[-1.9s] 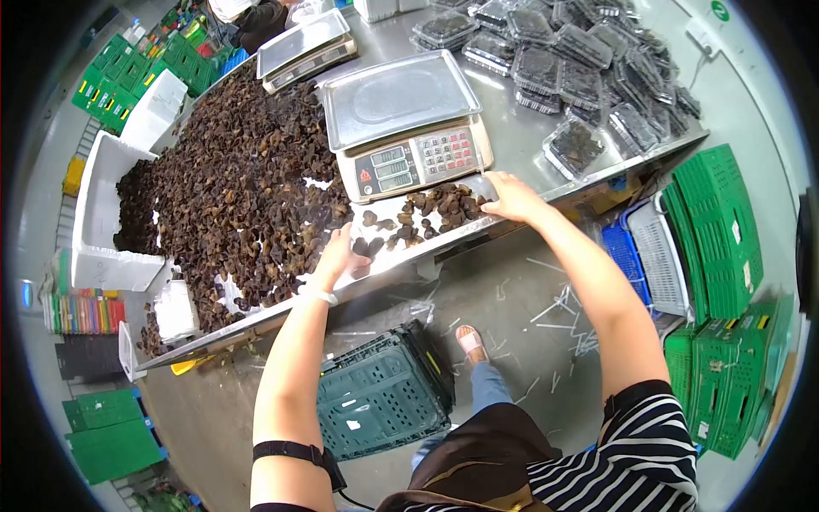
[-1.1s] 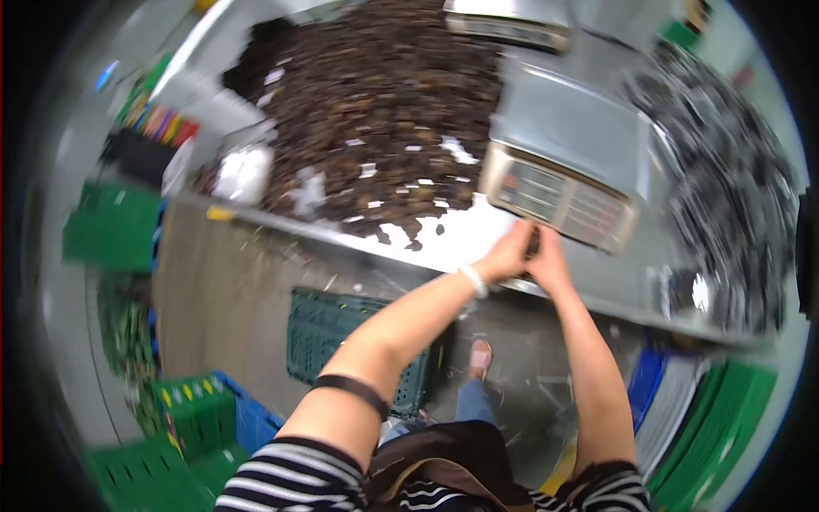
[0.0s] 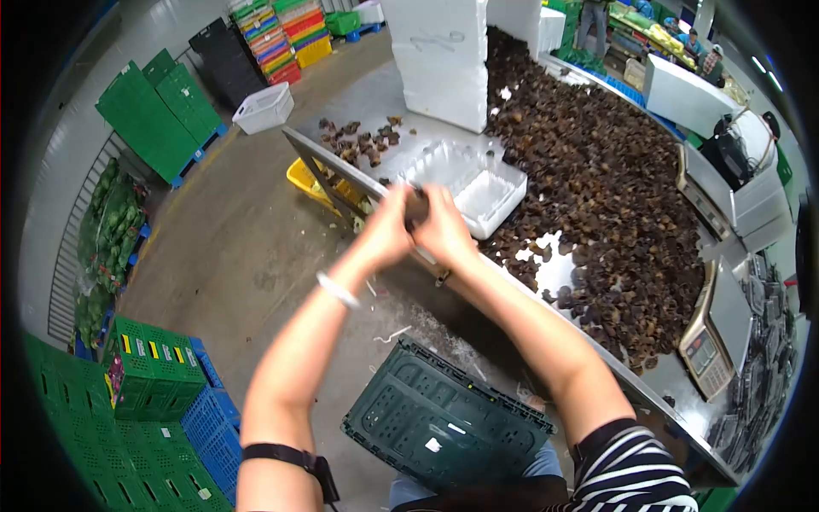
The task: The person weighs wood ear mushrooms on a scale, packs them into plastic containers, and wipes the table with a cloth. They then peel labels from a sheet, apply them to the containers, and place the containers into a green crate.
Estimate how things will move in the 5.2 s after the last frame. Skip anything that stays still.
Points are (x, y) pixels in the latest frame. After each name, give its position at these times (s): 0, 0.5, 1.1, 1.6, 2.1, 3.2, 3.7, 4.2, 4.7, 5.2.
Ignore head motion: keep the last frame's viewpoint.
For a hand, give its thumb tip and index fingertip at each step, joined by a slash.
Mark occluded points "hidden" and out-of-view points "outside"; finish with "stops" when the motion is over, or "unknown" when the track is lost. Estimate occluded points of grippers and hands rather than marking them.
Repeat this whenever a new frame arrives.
handful of wood ear mushrooms: (416, 209) (409, 146) hidden hidden hidden hidden hidden hidden hidden hidden
small piece of wood ear mushroom: (669, 401) (669, 401) (679, 384) hidden hidden hidden hidden hidden hidden hidden
left hand: (426, 235)/(412, 187) (383, 172)/(385, 147) (668, 377)/(662, 380) (572, 187)/(541, 207) (588, 499)/(582, 496) unknown
right hand: (417, 221)/(423, 190) (487, 280)/(484, 259) (674, 384)/(676, 382) (651, 471)/(654, 465) outside unknown

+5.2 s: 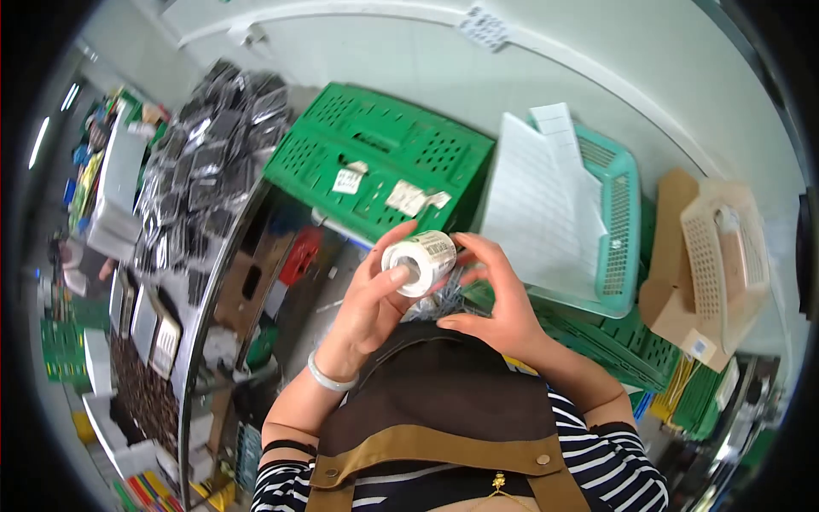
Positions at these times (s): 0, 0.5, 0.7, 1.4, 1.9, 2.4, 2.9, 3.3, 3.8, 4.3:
roll of labels: (420, 262) (291, 294) (294, 295) hidden hidden hidden hidden hidden hidden hidden
roll of labels: hidden hidden hidden hidden hidden (279, 327) (273, 366) (300, 359) (292, 386) (289, 394)
left hand: (404, 267)/(414, 227) (273, 285)/(313, 281) (274, 286)/(313, 287) (363, 278)/(376, 279) (346, 299)/(356, 299) (242, 336)/(250, 312) (258, 373)/(268, 367) (289, 368)/(301, 369) (281, 398)/(287, 395) (277, 407)/(284, 402)
right hand: (446, 319)/(463, 240) (310, 321)/(301, 275) (303, 324)/(301, 276) (742, 252)/(754, 237) (773, 177)/(778, 191) (243, 331)/(244, 310) (276, 326)/(275, 325) (236, 392)/(237, 393) (197, 434)/(186, 428) (198, 434)/(189, 435)

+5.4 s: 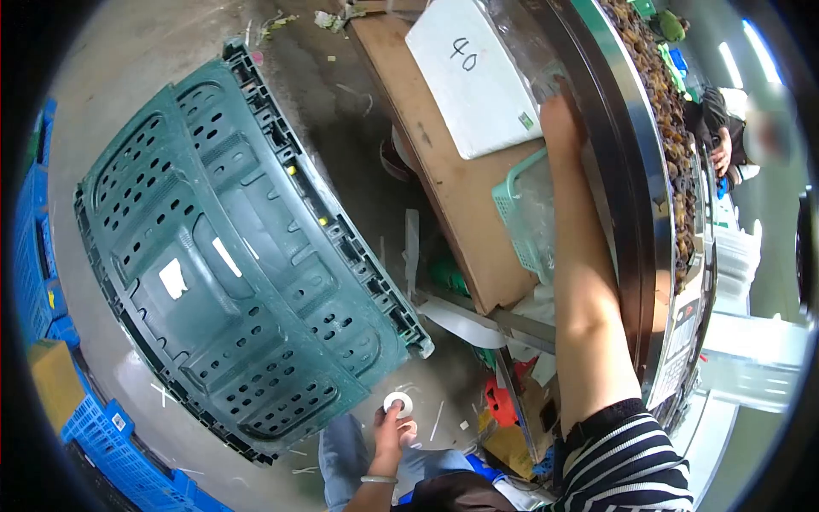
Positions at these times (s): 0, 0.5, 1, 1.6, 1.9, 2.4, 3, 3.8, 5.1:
roll of labels: (398, 406) (400, 404) (399, 411) (434, 473) outside outside outside outside outside
empty clear plastic container: (537, 64) (518, 37) (509, 32) (500, 425) outside outside outside outside outside
thin wooden stick: hidden hidden hidden (497, 426) outside outside outside outside outside
left hand: (397, 405)/(394, 405) (398, 405)/(397, 404) (397, 412)/(396, 410) (438, 480)/(422, 459) outside outside outside outside outside
right hand: (548, 93)/(554, 85) (537, 57)/(540, 50) (527, 70)/(520, 53) (523, 442)/(523, 437) outside outside outside outside outside

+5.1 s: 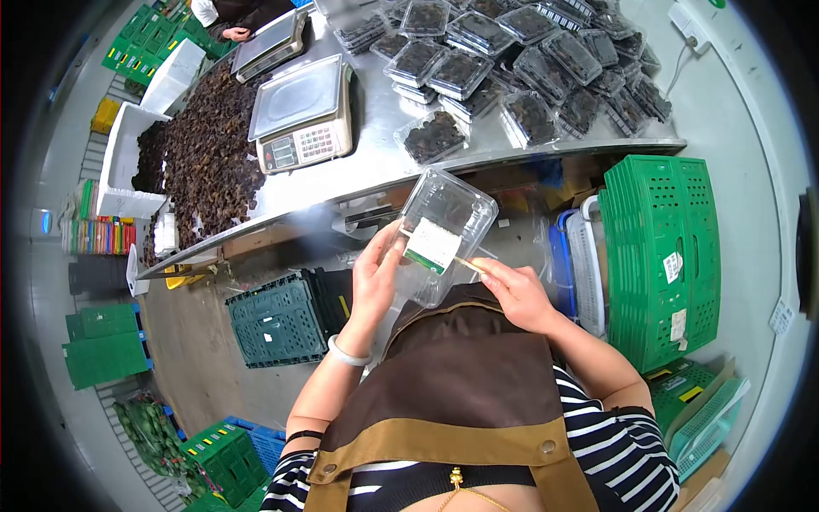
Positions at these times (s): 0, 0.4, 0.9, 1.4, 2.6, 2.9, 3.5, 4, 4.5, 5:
roll of labels: (433, 246) (438, 247) (451, 257) (459, 272) (487, 278) (489, 274) (504, 251) (540, 220) (547, 208) (549, 233)
empty clear plastic container: (443, 233) (437, 234) (452, 244) (462, 262) (497, 270) (498, 262) (513, 248) (549, 219) (552, 213) (550, 239)
thin wooden stick: (444, 251) (443, 251) (443, 252) (455, 269) (489, 276) (490, 271) (504, 246) (541, 209) (548, 206) (550, 235)
strip of labels: hidden hidden hidden hidden hidden hidden hidden hidden (570, 213) (573, 249)
left hand: (402, 243)/(404, 221) (399, 242)/(402, 222) (417, 260)/(416, 239) (422, 278)/(424, 253) (471, 302)/(479, 254) (477, 299)/(481, 250) (494, 276)/(501, 232) (534, 238)/(536, 197) (534, 225)/(544, 186) (518, 235)/(548, 222)
right hand: (485, 279)/(474, 261) (488, 282)/(477, 264) (484, 273)/(484, 276) (503, 270)/(512, 244) (499, 294)/(498, 251) (494, 288)/(496, 251) (517, 258)/(522, 245) (549, 221)/(550, 209) (578, 213)/(569, 204) (588, 251)/(579, 245)

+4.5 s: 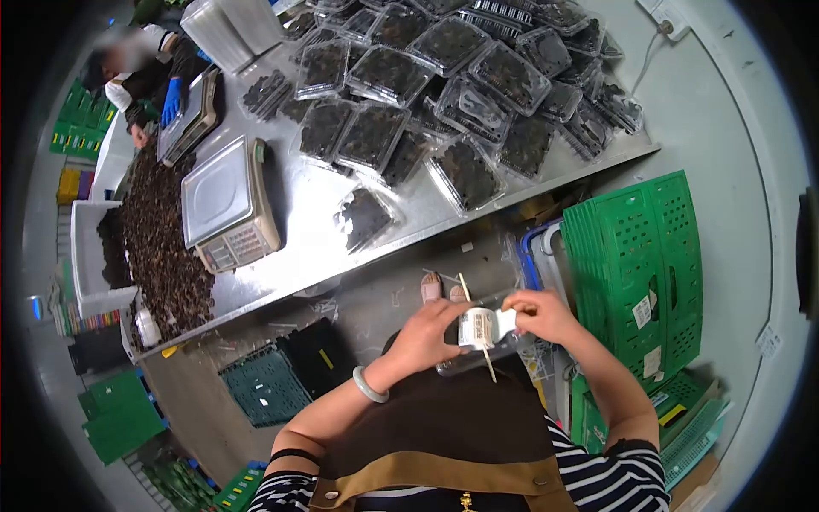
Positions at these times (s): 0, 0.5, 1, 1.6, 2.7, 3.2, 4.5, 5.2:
roll of labels: (477, 328) (485, 326) (469, 292) (478, 232) stops
empty clear plastic container: (481, 335) (489, 341) (466, 301) (467, 238) hidden hidden hidden hidden
thin wooden stick: (477, 328) (490, 336) (468, 293) (469, 236) hidden hidden hidden hidden
strip of labels: (507, 321) (519, 353) (485, 320) (472, 278) (414, 282) (446, 283) (447, 283) (443, 257)
left hand: (463, 348)/(472, 305) (457, 334)/(489, 316) (450, 292)/(465, 284) (485, 247)/(489, 262) (395, 263)/(413, 272) (424, 273)/(436, 277) (435, 251)/(438, 246) (431, 237)/(429, 240)
right hand: (517, 319)/(506, 310) (534, 344)/(525, 338) (493, 316)/(493, 311) (486, 270)/(490, 270) (441, 279)/(450, 251) (457, 281)/(461, 267) (447, 257)/(448, 254) (550, 283)/(546, 277)

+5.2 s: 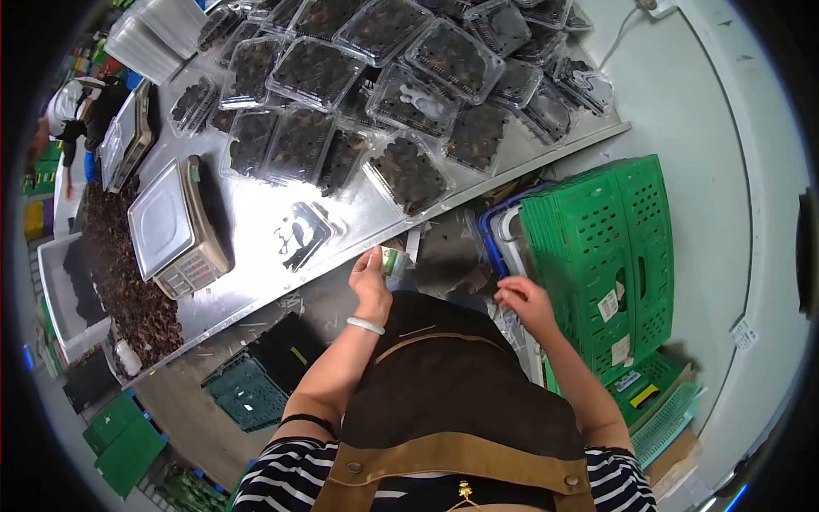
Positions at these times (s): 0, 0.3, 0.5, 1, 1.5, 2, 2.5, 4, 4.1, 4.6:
strip of labels: (393, 261) (394, 253) (375, 250) (385, 250) (385, 250) (385, 250) (385, 250) hidden hidden hidden
green folding crate: (604, 271) (604, 271) (604, 271) (612, 278) (620, 292) (621, 285) (647, 272) (627, 278) stops
stack of filled mushroom containers: (287, 145) (287, 145) (287, 145) hidden hidden hidden (297, 149) (341, 218) (338, 218) (576, 198)
left hand: (377, 247)/(375, 250) (373, 243)/(361, 258) (360, 243)/(361, 239) (631, 279)/(630, 272) (636, 363)/(637, 343) (646, 273)/(642, 255) (316, 86)/(307, 99) (271, 189)/(281, 179) (262, 193)/(277, 186) (636, 151)/(620, 133)
right hand: (505, 293)/(501, 287) (533, 323)/(531, 314) (557, 322)/(557, 311) (686, 283)/(692, 278) (642, 323)/(648, 318) (629, 380)/(634, 382) (592, 283)/(597, 273) (369, 183)/(385, 167) (373, 178)/(387, 167) (702, 288)/(675, 248)

